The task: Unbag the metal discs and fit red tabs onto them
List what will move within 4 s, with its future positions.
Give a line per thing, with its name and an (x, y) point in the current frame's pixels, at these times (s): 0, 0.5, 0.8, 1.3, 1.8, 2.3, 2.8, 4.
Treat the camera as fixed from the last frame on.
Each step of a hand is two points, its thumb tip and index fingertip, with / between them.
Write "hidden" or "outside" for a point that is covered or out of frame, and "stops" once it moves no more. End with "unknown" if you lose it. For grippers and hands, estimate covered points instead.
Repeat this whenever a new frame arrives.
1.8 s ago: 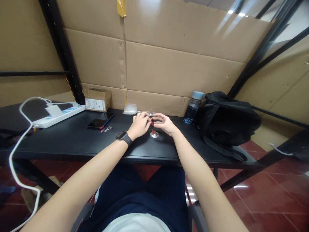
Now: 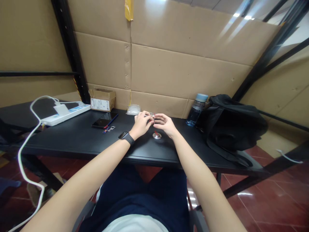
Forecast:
round metal disc: (157, 136) (157, 136) (157, 136) (157, 136) (157, 136) (157, 136) (157, 136) (157, 129)
left hand: (153, 122)/(153, 122) (153, 123)/(154, 123) (153, 124)/(154, 124) (154, 124)/(155, 122) (156, 128)/(155, 127) (154, 126)/(154, 127) stops
right hand: (155, 127)/(156, 116) (158, 120)/(158, 115) (157, 124)/(158, 117) (157, 124)/(158, 116) (157, 125)/(157, 117) (156, 124)/(157, 116) (156, 137)/(153, 128) (154, 126)/(156, 122)

